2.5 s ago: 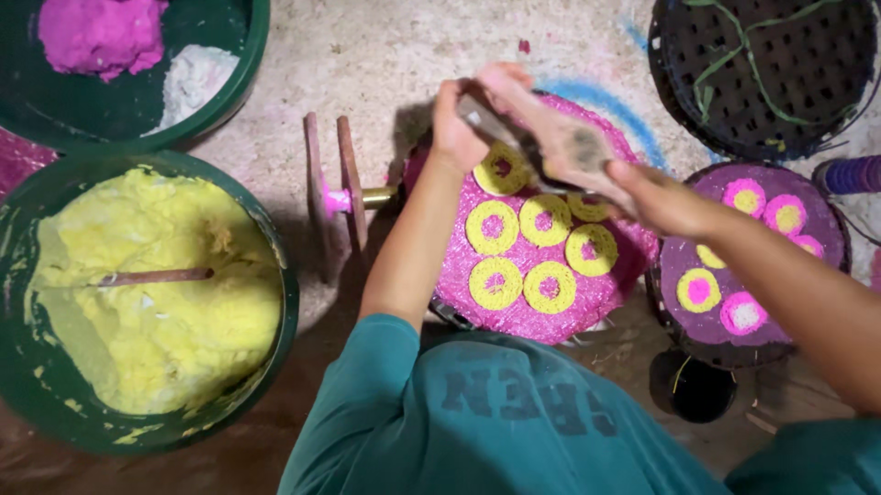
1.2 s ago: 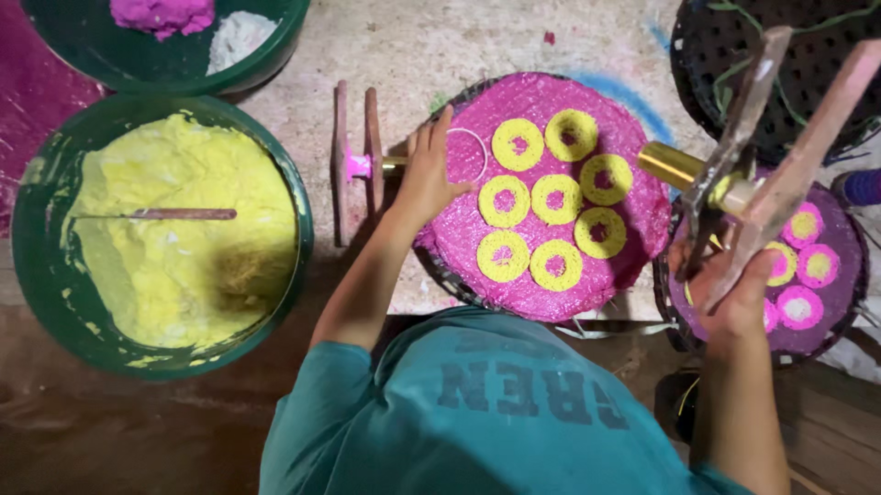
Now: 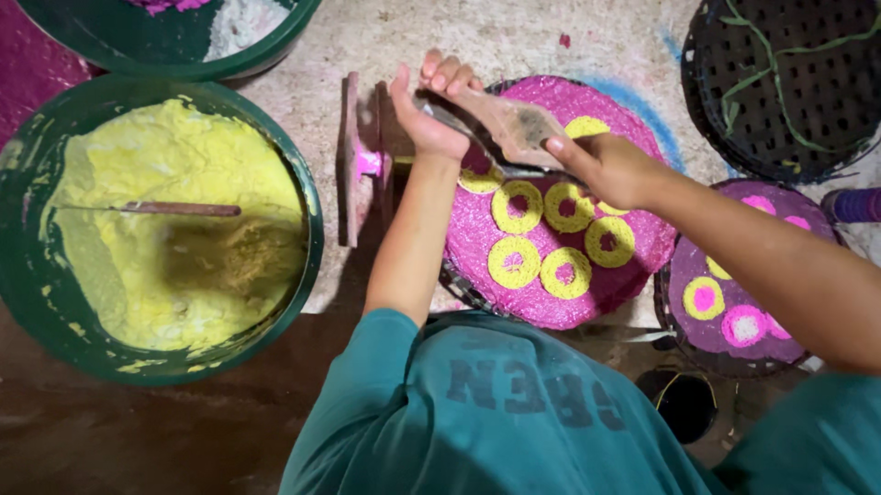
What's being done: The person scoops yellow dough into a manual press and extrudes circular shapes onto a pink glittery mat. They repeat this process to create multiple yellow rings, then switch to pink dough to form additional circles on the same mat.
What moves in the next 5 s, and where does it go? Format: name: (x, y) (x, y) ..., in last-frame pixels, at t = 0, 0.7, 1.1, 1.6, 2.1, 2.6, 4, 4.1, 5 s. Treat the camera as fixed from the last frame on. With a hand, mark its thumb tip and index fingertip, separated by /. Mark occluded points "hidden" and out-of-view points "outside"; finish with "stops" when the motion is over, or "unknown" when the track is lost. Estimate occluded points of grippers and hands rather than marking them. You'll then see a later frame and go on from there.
dark wooden dough press with brass nozzle: (518, 135) (537, 134) (598, 21) outside outside stops
pink-stained wooden dough press: (366, 161) (366, 161) (366, 161) (366, 161) (355, 168) (438, 108) (526, 123) (536, 123) (573, 164)
thin white ring mold: hidden hidden (478, 169) (411, 287) (364, 278) (368, 262) stops
left hand: (399, 66)/(425, 79) (419, 69)/(462, 67) (482, 204)/(483, 119) (413, 322)/(396, 254) (374, 304)/(357, 252) (376, 255)/(358, 219) (417, 26)/(452, 42) (423, 27)/(457, 41) (481, 70)/(507, 86)
right hand: (549, 141)/(565, 171) (582, 138)/(588, 156) (632, 54)/(617, 88) (462, 43)/(495, 19) (312, 135)/(349, 47) (454, 48)/(414, 53) (569, 144)/(568, 191) (570, 142)/(571, 175) (606, 186)/(599, 213)

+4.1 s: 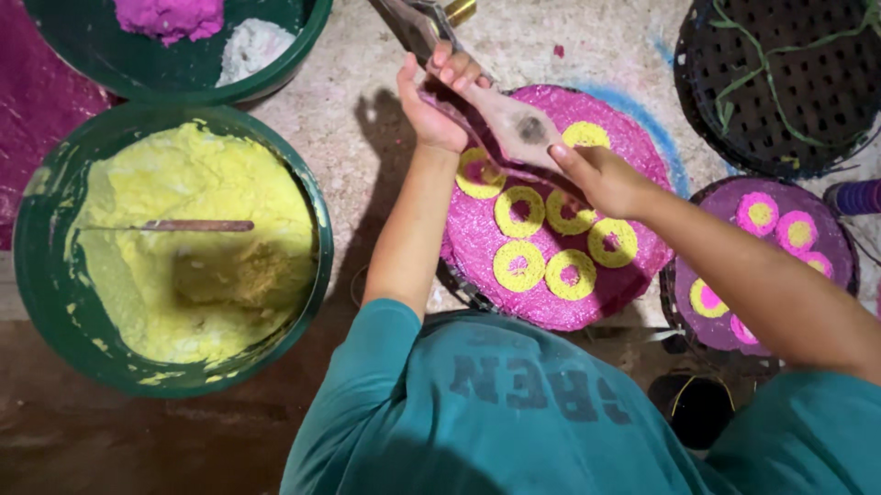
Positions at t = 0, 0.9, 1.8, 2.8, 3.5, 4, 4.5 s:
pink-stained wooden dough press: (516, 132) (556, 169) (567, 215) (635, 213) (618, 164) (571, 103) (550, 94)
left hand: (402, 52)/(435, 62) (460, 86)/(486, 99) (476, 131)/(499, 145) (558, 119)/(581, 138) (541, 63)/(557, 86) (488, 2)/(509, 21) outside/(486, 12)
right hand: (551, 148)/(557, 179) (589, 187)/(587, 214) (597, 234)/(596, 262) (670, 239)/(658, 253) (646, 187)/(638, 205) (599, 123)/(600, 132) (577, 119)/(578, 132)

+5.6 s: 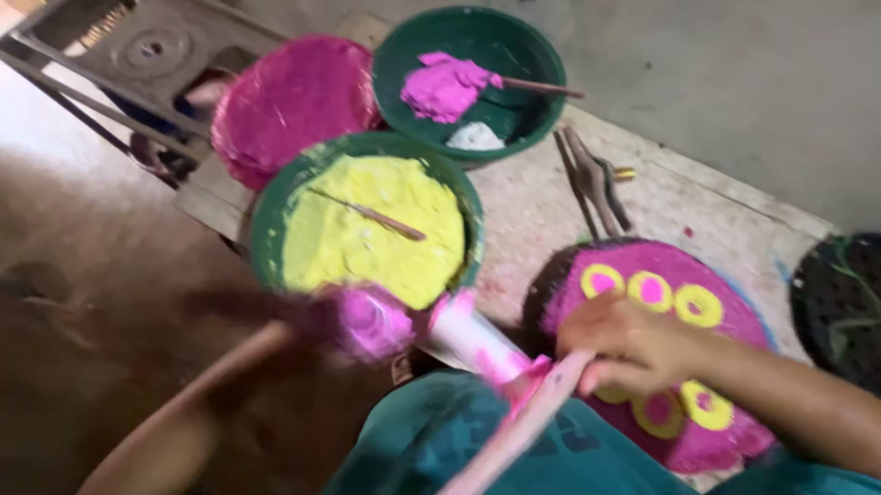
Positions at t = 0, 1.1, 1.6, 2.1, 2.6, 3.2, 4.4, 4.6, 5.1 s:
pink-stained wooden dough press: (461, 344) (370, 54) (368, 57) (343, 107) (362, 218) (315, 211) (319, 195) (316, 201) (355, 207)
wooden-handled spatula with pink dough: (530, 87) (456, 67) (444, 113) (475, 109) (444, 191) (471, 190) (426, 178) (419, 184) (416, 195)
left hand: (400, 378)/(425, 344) (385, 77)/(386, 80) (384, 75)/(385, 78) (364, 119)/(357, 92) (367, 240)/(361, 218) (326, 218)/(312, 182) (332, 202)/(289, 150) (330, 213)/(310, 175) (360, 223)/(351, 179)
right hand: (578, 394)/(573, 368) (466, 81)/(448, 70) (452, 123)/(454, 119) (491, 106)/(475, 129) (416, 222)/(403, 219) (433, 217)/(418, 208) (367, 207)/(348, 187) (378, 207)/(351, 192) (373, 211)/(351, 191)

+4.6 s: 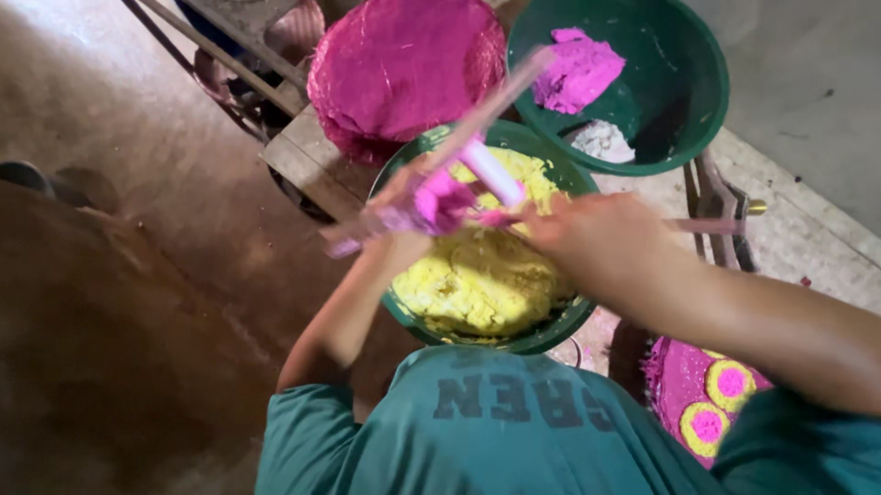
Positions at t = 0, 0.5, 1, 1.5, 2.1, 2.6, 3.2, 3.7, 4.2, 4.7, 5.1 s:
pink-stained wooden dough press: (447, 193) (487, 207) (436, 137) (442, 114) (518, 198) (628, 361) (818, 468) outside outside (869, 475) (847, 467)
pink glittery mat with yellow dough rings: (716, 406) (716, 406) (716, 406) (716, 406) (716, 406) (716, 406) (759, 408) (724, 388) (761, 400) stops
dark round tray lined with pink mats: (710, 410) (710, 410) (710, 410) (710, 410) (710, 410) (710, 410) (737, 400) (713, 382) (757, 397) stops
wooden-handled spatula with pink dough: (606, 223) (591, 231) (508, 227) (519, 218) (583, 172) (630, 139) stops
left hand: (460, 208)/(447, 163) (487, 225)/(490, 176) (444, 142)/(408, 106) (442, 122)/(438, 89) (496, 253)/(503, 244) (583, 365)/(596, 340) (716, 424)/(730, 368) (638, 375)/(632, 332) (825, 319)/(834, 317) (794, 340)/(816, 357) (772, 332)/(789, 351)
right hand: (551, 239)/(521, 213) (541, 239)/(518, 209) (507, 242)/(499, 202) (533, 233)/(523, 198) (648, 179)/(629, 95) (665, 426)/(690, 418) outside outside outside outside outside

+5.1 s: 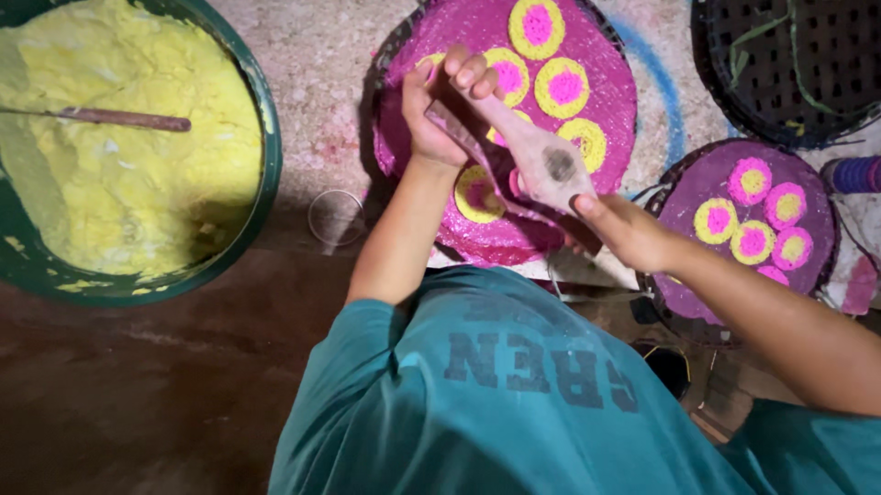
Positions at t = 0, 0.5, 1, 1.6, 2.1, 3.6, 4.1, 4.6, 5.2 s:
pink-stained wooden dough press: (545, 168) (605, 184) (595, 176) (618, 148) (609, 132) outside stops
black woven tray with green string: (791, 58) (791, 58) (791, 58) (791, 58) (791, 58) outside outside outside (628, 3)
left hand: (421, 60)/(447, 71) (522, 64)/(553, 63) (536, 47)/(559, 57) (588, 3)/(605, 13) outside (457, 90)/(464, 72) (525, 96)/(538, 48) (472, 134)/(471, 64) (482, 153)/(485, 84)
right hand: (581, 199)/(571, 244) (677, 209)/(631, 212) (649, 200)/(621, 245) (684, 176)/(657, 216) (691, 162)/(629, 161) (860, 48)/(865, 54) (792, 164)/(821, 137) (860, 187)/outside (709, 185)/(752, 159)

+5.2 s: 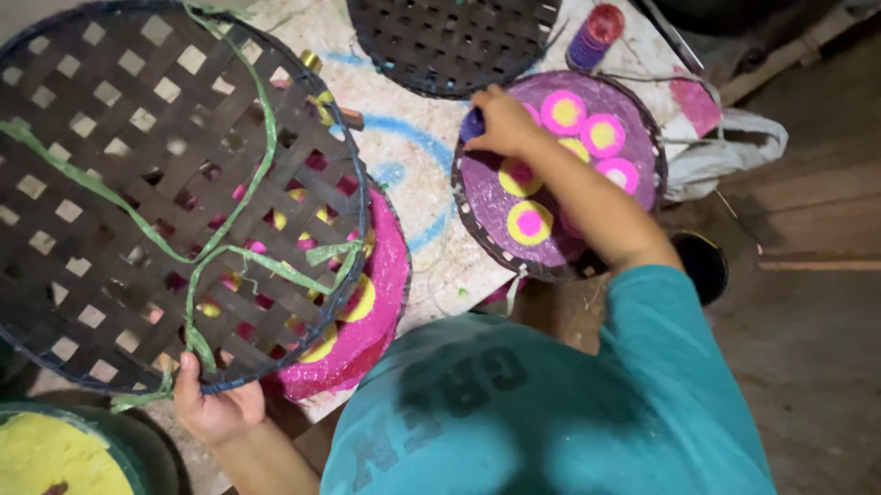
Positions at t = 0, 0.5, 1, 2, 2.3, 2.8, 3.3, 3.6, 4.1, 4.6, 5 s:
pink glittery mat with yellow dough rings: (344, 305) (344, 305) (344, 305) (344, 305) (344, 305) (344, 305) (209, 324) (207, 331) (389, 202) (571, 156) (570, 158)
black woven tray with green string: (172, 199) (223, 199) (252, 142) (552, 171) (552, 157) (530, 178) stops
small purple spacer cup: hidden (538, 224) (552, 251) hidden hidden hidden hidden hidden hidden hidden hidden
plain pink mesh mat: hidden hidden hidden hidden hidden hidden hidden hidden (299, 254) (399, 187) (406, 193)
left hand: (187, 363)/(160, 314) (206, 369)/(185, 319) (234, 304)/(218, 258) (460, 190)/(452, 184) (450, 206)/(450, 184) (147, 392)/(114, 385) (178, 375)/(133, 369) (163, 385)/(138, 369) (287, 227)/(268, 186) (483, 144)/(488, 116) (440, 195)/(432, 152)
right hand: (467, 149)/(473, 107) (543, 244)/(536, 208) (614, 139)/(652, 107) (638, 201)/(655, 184) (652, 192)/(686, 185) (339, 214)/(340, 197) (314, 214)/(312, 208) (302, 218)/(301, 215) (506, 115)/(511, 114) (683, 140)/(688, 139) (597, 193)/(584, 202)

